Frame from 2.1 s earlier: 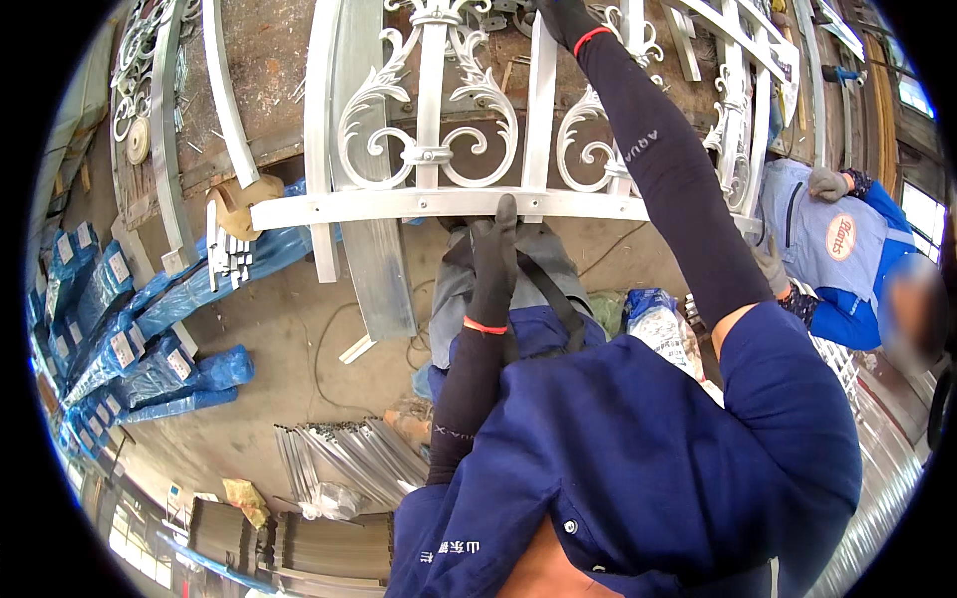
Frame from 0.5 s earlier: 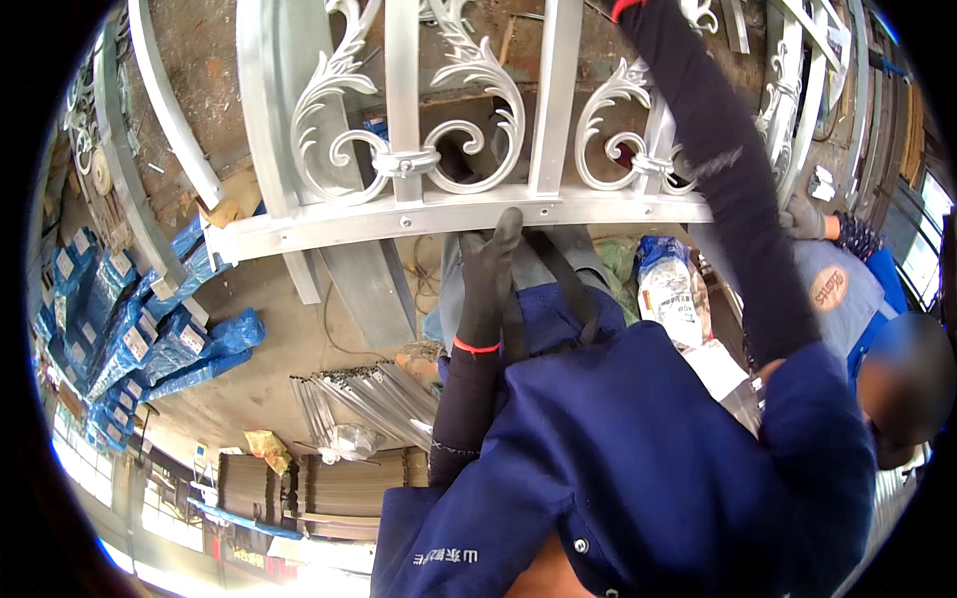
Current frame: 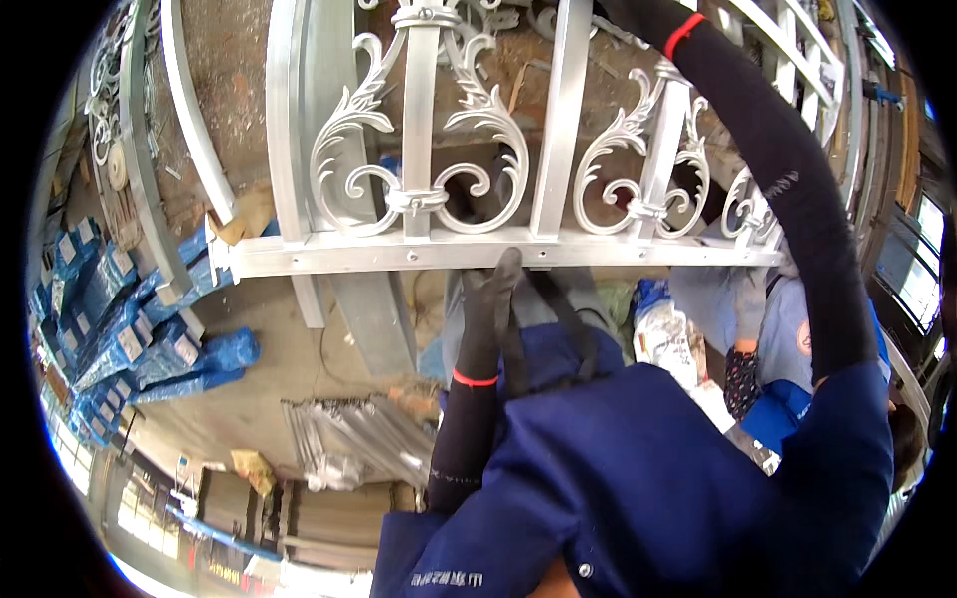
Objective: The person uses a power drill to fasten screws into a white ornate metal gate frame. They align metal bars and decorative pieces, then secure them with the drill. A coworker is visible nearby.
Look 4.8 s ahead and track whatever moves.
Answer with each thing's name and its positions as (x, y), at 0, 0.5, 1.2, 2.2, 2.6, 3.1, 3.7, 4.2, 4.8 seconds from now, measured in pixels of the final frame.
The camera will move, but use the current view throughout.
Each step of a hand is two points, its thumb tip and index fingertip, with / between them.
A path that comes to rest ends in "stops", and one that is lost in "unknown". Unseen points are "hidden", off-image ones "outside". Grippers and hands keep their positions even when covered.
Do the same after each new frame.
white ornate metal gate frame: (591, 105) (595, 80) (603, 84) (589, 91) (590, 85) (594, 76) (614, 33) (602, 49) (572, 90)
straight white metal bar: (562, 112) (564, 97) (568, 106) (565, 110) (564, 108) (561, 102) (567, 44) (554, 46) (541, 93)
left hand: (506, 262)/(506, 244) (506, 246)/(500, 228) (474, 240)/(506, 212) (498, 259)/(496, 235) (494, 234)/(499, 228) (493, 229)/(512, 227) (486, 226)/(501, 217) (488, 223)/(509, 240) (496, 216)/(514, 218)
right hand: outside outside outside outside outside outside/(562, 6) outside outside outside

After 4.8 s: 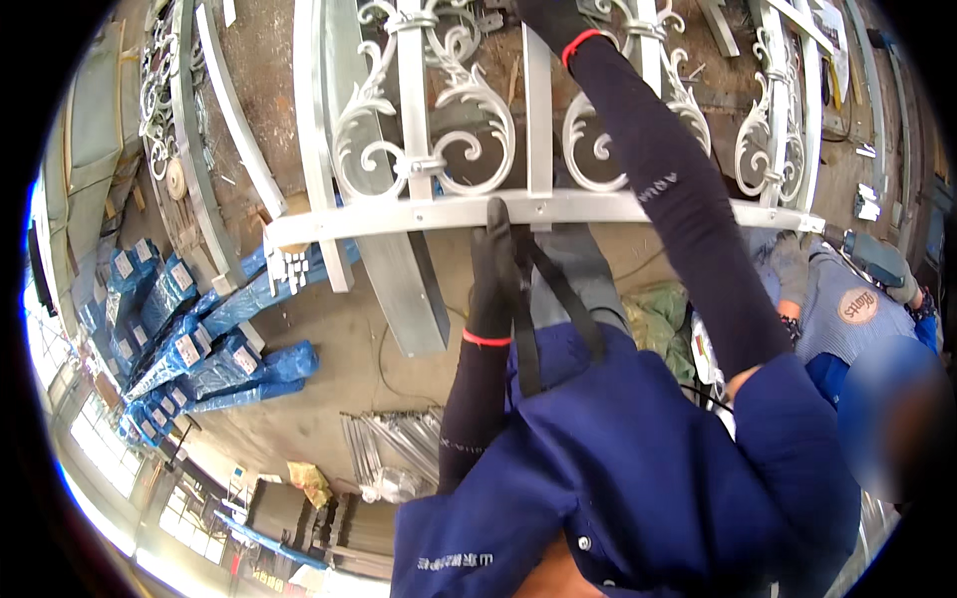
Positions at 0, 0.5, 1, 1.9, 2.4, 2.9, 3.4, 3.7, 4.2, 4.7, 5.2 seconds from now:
white ornate metal gate frame: (568, 82) (570, 77) (575, 87) (588, 102) (594, 95) (569, 50) (572, 43) (590, 14) (582, 3) outside outside
straight white metal bar: (538, 90) (536, 94) (544, 93) (560, 104) (569, 97) (544, 96) (525, 114) (545, 64) (542, 260) (544, 279) (593, 363)
left hand: (499, 195)/(522, 198) (501, 204)/(517, 206) (420, 205)/(448, 167) (495, 205)/(421, 220) (483, 199)/(429, 190) (423, 277)/(425, 252) (431, 212)/(377, 160) (442, 179)/(411, 131) (435, 177)/(403, 130) (434, 173)/(401, 124) (423, 181)/(394, 130)
right hand: outside outside outside outside outside outside (549, 210)/(590, 185) (533, 199)/(582, 184) (525, 369)/(548, 352) (523, 372)/(546, 358) (549, 435)/(565, 429)

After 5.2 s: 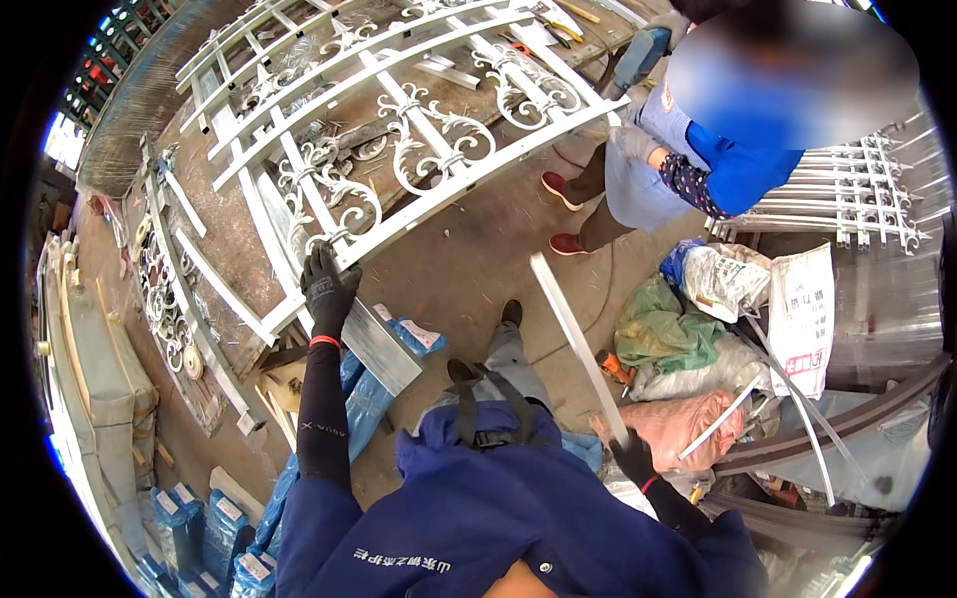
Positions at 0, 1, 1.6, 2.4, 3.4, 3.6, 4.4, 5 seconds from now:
white ornate metal gate frame: (389, 120) (380, 136) (380, 136) (380, 136) (402, 143) (396, 143) (384, 147) (381, 164)
straight white metal bar: (580, 347) (469, 175) (255, 208) (234, 237) stops
straight white metal bar: (254, 202) (254, 202) (280, 255) (258, 230) (251, 229) (252, 226) (251, 211) (263, 239)
left hand: (352, 271)/(320, 245) (355, 306)/(328, 302) (347, 315)/(327, 321) (292, 261)/(275, 247) (234, 160)/(226, 146) (241, 167)/(238, 137) (239, 161)/(242, 128) (241, 187)/(231, 174)
right hand: (608, 442)/(619, 428) (577, 304)/(573, 276) (267, 250)/(273, 214) (336, 339)/(355, 318) (348, 361)/(367, 344) (349, 370)/(370, 356) (340, 363)/(354, 343) (380, 380)/(395, 348)

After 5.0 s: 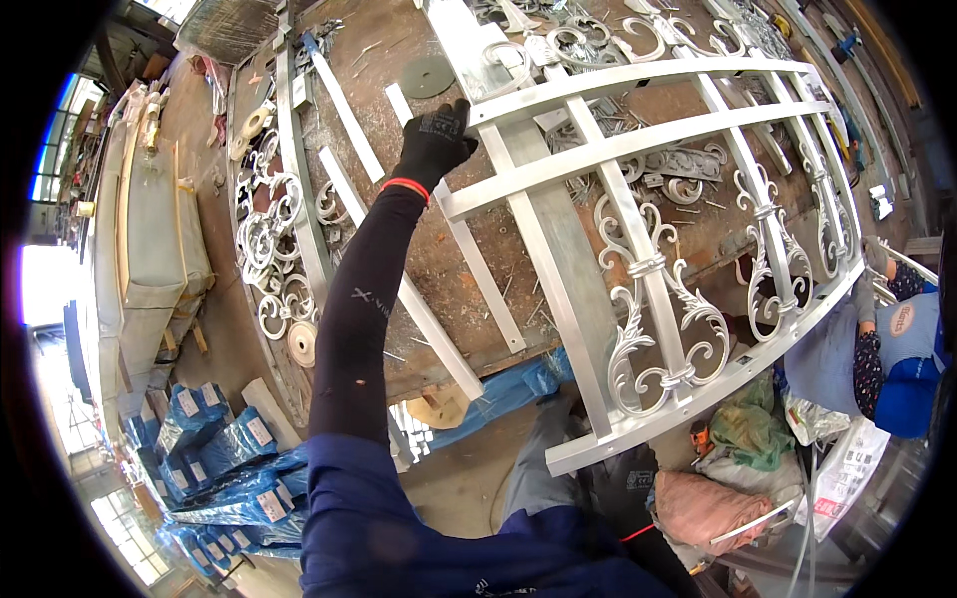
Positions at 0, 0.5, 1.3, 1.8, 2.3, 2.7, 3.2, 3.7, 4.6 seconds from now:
white ornate metal gate frame: (688, 217) (698, 203) (696, 205) (699, 210) (697, 208) (697, 204) (710, 269) (721, 274) (762, 173)
straight white metal bar: (546, 277) (544, 268) (543, 265) (546, 270) (540, 265) (538, 259) (542, 270) (540, 276) (567, 221)
left hand: (474, 136)/(462, 109) (472, 127)/(461, 102) (472, 127)/(462, 101) (467, 122)/(458, 99) (472, 118)/(460, 95) (479, 123)/(466, 94) (535, 346)/(524, 318) (580, 428)/(569, 395) (571, 403)/(555, 386)
right hand: (598, 467)/(630, 441) (598, 480)/(623, 466) (594, 472)/(615, 454) (589, 476)/(614, 453) (591, 463)/(614, 441) (590, 475)/(613, 455) (599, 476)/(615, 457) (603, 446)/(611, 439) (812, 289)/(804, 286)

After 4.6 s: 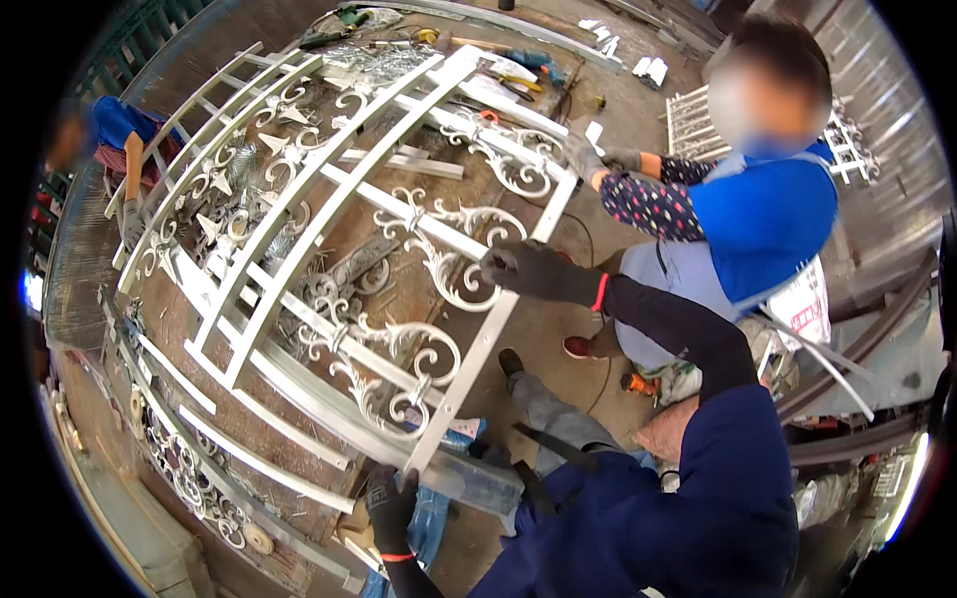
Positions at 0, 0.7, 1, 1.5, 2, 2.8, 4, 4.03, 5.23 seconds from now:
white ornate metal gate frame: (396, 224) (375, 276) (394, 248) (356, 244) stops
straight white metal bar: (299, 386) (299, 386) (299, 386) (291, 390) (271, 362) (263, 358) (270, 360) (269, 361) (315, 417)
blue corded power drill: (531, 63) (531, 63) (526, 59) outside (132, 304) (122, 316) (119, 277) (124, 262) (488, 55)
left hand: (411, 478)/(392, 474) (400, 518)/(392, 523) (409, 484)/(402, 500) (328, 401)/(298, 412) (301, 359)/(274, 367) (296, 364)/(274, 371) (295, 360)/(275, 369) (294, 361)/(272, 369) (453, 493)/(442, 506)
right hand: (491, 270)/(493, 269) (559, 100)/(558, 98) (559, 62)/(556, 62) outside (163, 243)/(168, 218) (159, 275)/(167, 259) (178, 169)/(197, 166) (189, 152)/(210, 153) (487, 88)/(490, 74)

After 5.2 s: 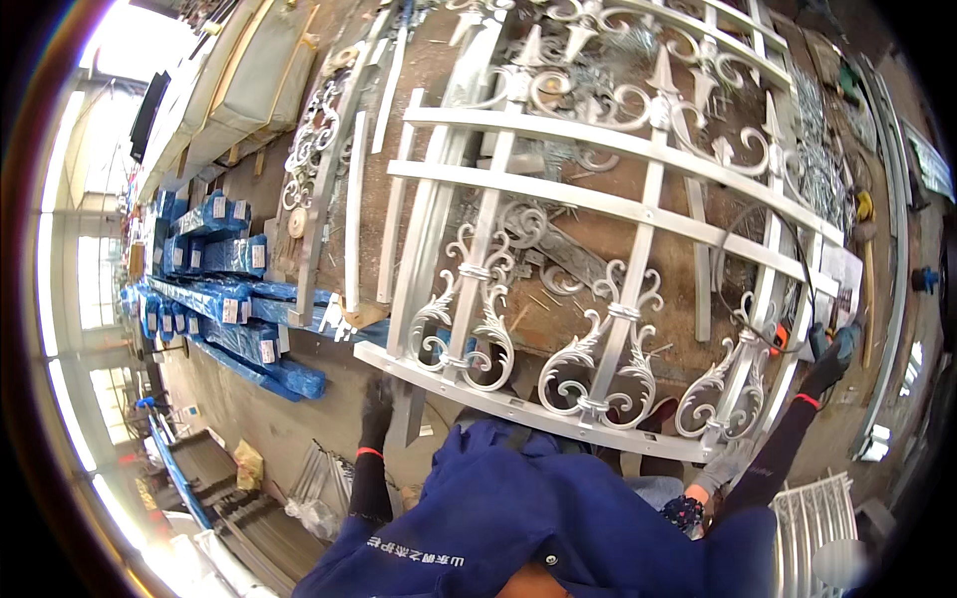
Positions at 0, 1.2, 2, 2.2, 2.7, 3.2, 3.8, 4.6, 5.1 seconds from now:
white ornate metal gate frame: (598, 262) (583, 236) (570, 241) (568, 239) (575, 235) (559, 227) (550, 216) (556, 229) (556, 229)
straight white metal bar: (416, 254) (457, 247) (458, 244) (460, 242) (457, 251) (434, 218) (436, 213) (433, 206) (441, 204)
blue corded power drill: (837, 344) (734, 335) hidden hidden hidden hidden hidden hidden hidden
left hand: (392, 390)/(382, 379) (422, 393)/(402, 384) (416, 391)/(402, 391) (412, 391)/(399, 385) (409, 419)/(394, 408) (442, 230)/(423, 230) (445, 216)/(427, 210) (441, 205)/(424, 196) (447, 204)/(432, 200)
right hand: (811, 326)/(828, 322) (487, 119)/(495, 100) (482, 126)/(488, 108) (482, 127)/(491, 107) (488, 126)/(496, 106) (470, 137)/(487, 115) (475, 138)/(486, 118) (436, 116)/(451, 92) (415, 127)/(425, 129)

